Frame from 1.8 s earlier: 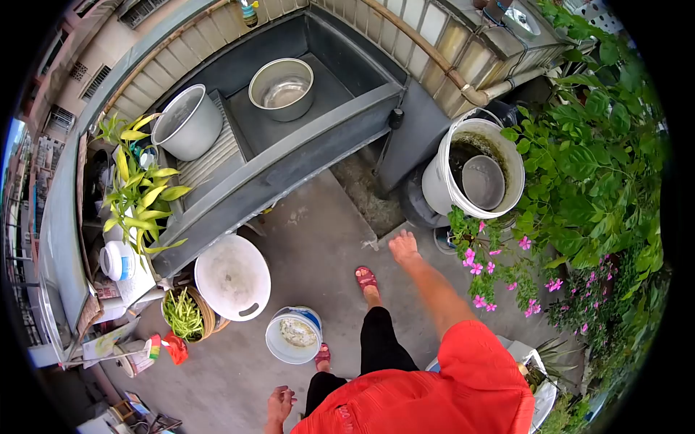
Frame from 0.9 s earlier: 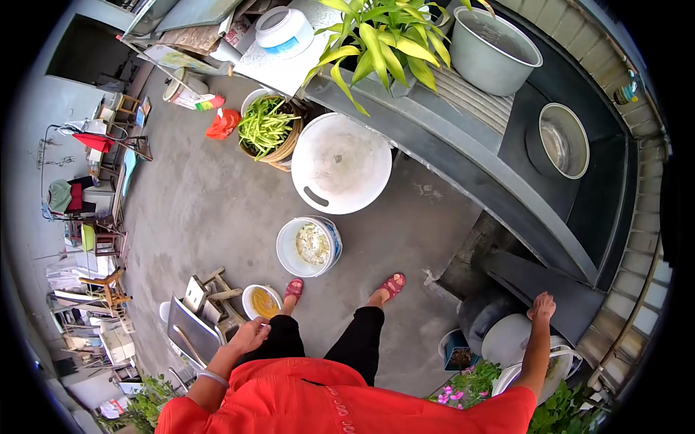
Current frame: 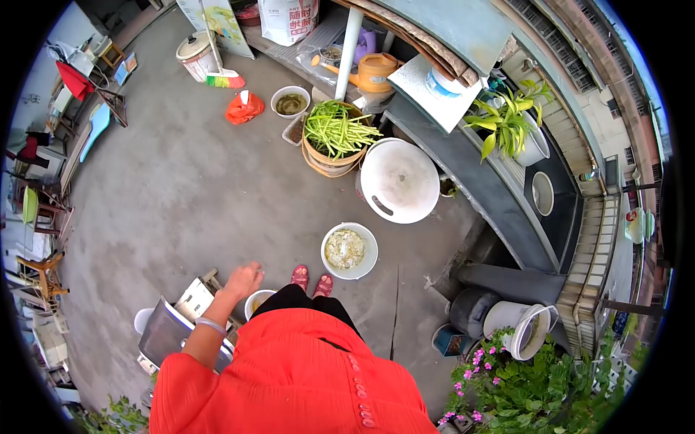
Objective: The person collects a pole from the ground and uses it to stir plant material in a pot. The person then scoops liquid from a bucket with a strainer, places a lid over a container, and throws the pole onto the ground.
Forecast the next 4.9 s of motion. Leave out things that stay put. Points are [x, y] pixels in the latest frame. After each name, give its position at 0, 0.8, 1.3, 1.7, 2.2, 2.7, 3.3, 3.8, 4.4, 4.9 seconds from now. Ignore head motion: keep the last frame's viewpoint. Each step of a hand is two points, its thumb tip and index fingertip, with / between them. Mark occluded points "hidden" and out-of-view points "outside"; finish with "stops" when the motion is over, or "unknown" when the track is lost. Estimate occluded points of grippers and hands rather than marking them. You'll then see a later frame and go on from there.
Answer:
thin dark metal pole with black handle: [393, 331] [322, 272] [278, 214] [288, 212] [276, 227] [283, 216] [290, 201] [286, 203] [276, 203] [287, 187]
left hand: [259, 273]/[257, 266] [230, 189]/[232, 185] [240, 201]/[246, 200] [250, 223]/[259, 222] [257, 226]/[276, 216] [279, 203]/[298, 195] [248, 232]/[263, 226] [256, 245]/[282, 246] [249, 275]/[257, 276] [259, 252]/[263, 256]
right hand: [392, 388]/[395, 386] [297, 390]/[305, 386] [241, 276]/[265, 279] [258, 271]/[272, 272] [245, 286]/[254, 291] [243, 287]/[249, 297] [245, 260]/[261, 272] [237, 284]/[260, 285] [233, 299]/[250, 290] [250, 274]/[265, 265]

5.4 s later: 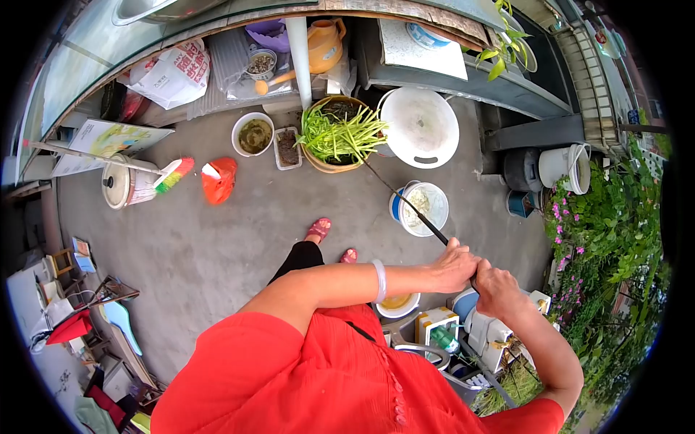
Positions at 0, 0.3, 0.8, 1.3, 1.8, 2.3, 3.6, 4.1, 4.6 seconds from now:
thin dark metal pole with black handle: [421, 217] [432, 205] [441, 232] [428, 241] [391, 204] [376, 188] [405, 230] [436, 241] [463, 232]
left hand: [466, 272]/[473, 270] [491, 266]/[493, 264] [504, 307]/[507, 303] [491, 310]/[494, 308] [446, 245]/[453, 240] [410, 219]/[417, 214] [255, 311]/[246, 300] [267, 298]/[258, 288] [266, 281]/[257, 270]
right hand: [486, 292]/[487, 274] [514, 298]/[517, 273] [521, 345]/[534, 321] [514, 347]/[522, 325] [469, 274]/[469, 249] [428, 237]/[424, 217] [426, 261]/[429, 244] [468, 271]/[470, 255] [513, 257]/[511, 243]

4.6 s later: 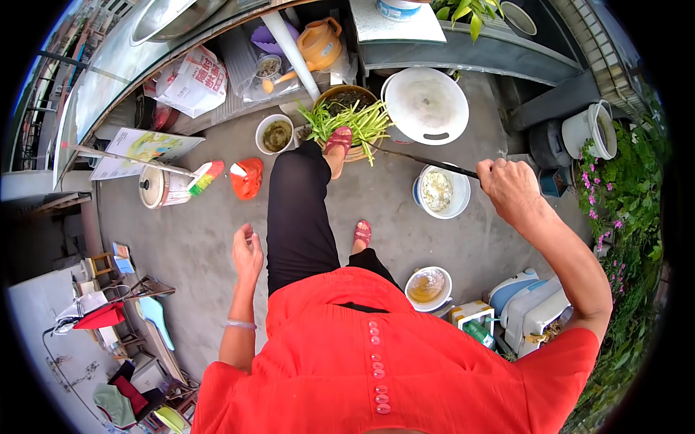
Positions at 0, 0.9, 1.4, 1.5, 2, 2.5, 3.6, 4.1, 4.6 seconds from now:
thin dark metal pole with black handle: [432, 163] [417, 144] [427, 163] [428, 177] [422, 227] [432, 227] [431, 233] [464, 227] [460, 226]
left hand: [254, 234]/[248, 226] [254, 218]/[249, 211] [261, 216]/[257, 209] [264, 213]/[260, 206] [259, 206]/[257, 198] [257, 204]/[258, 198] [268, 192]/[267, 188] [268, 182]/[279, 187] [267, 195]/[268, 198]
right hand: [503, 189]/[495, 170] [510, 161]/[493, 136] [500, 241]/[506, 232] [497, 258]/[494, 254] [495, 306]/[470, 310] [468, 312]/[484, 301] [478, 317]/[480, 306] [515, 290]/[516, 281] [525, 297]/[524, 288]

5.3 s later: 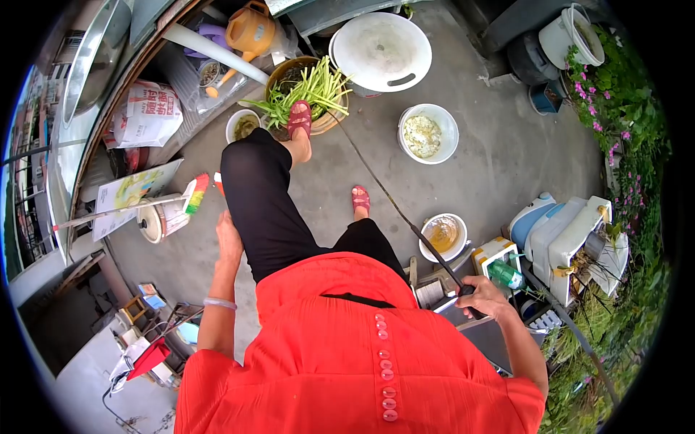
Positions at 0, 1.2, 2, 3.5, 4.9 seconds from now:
thin dark metal pole with black handle: [404, 217] [361, 217] [305, 271] [318, 321] [491, 322]
left hand: [231, 214]/[236, 213] [235, 259]/[232, 250] [213, 272]/[212, 264] [229, 266]/[231, 259] [369, 270]/[367, 261]
right hand: [459, 303]/[461, 299] [394, 296]/[401, 276] [319, 334]/[327, 316] [327, 375]/[334, 358] [468, 351]/[472, 342]

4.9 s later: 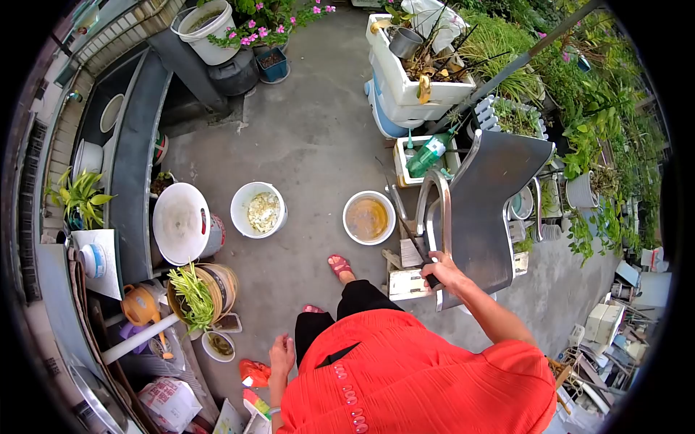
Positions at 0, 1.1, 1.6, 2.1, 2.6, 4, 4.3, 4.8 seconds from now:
thin dark metal pole with black handle: [407, 230] [265, 76] [201, 48] [165, 54] [172, 71] hidden hidden hidden
left hand: [290, 340]/[286, 336] [223, 239]/[221, 240] [209, 146]/[210, 152] [212, 139]/[214, 147] [213, 141]/[215, 149] [256, 330]/[256, 333] [311, 337]/[310, 341] [357, 366]/[358, 371]
right hand: [424, 272]/[432, 255] [300, 91]/[308, 86] [210, 44]/[210, 42] [165, 53]/[166, 48] [166, 63]/[168, 59] [248, 184]/[249, 182] [263, 161]/[266, 160] [236, 264]/[237, 262]

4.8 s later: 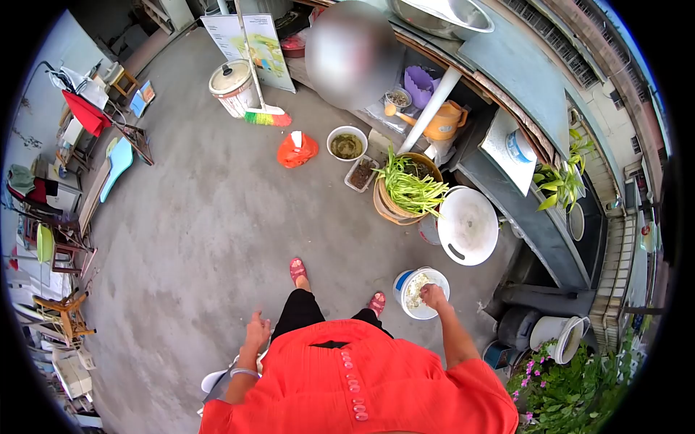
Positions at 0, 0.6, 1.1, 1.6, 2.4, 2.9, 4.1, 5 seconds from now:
left hand: [267, 320]/[259, 311] [203, 282]/[201, 279] [183, 257]/[180, 258] [164, 228]/[162, 225] [160, 203]/[158, 199] [160, 253]/[155, 254] [152, 239]/[145, 250] [101, 206]/[99, 211]
right hand: [422, 292]/[422, 291] [362, 256]/[365, 254] [319, 175]/[321, 175] [310, 219]/[315, 217] [294, 227]/[297, 227] [291, 199]/[292, 200] [224, 117]/[227, 117] [133, 133]/[134, 132]

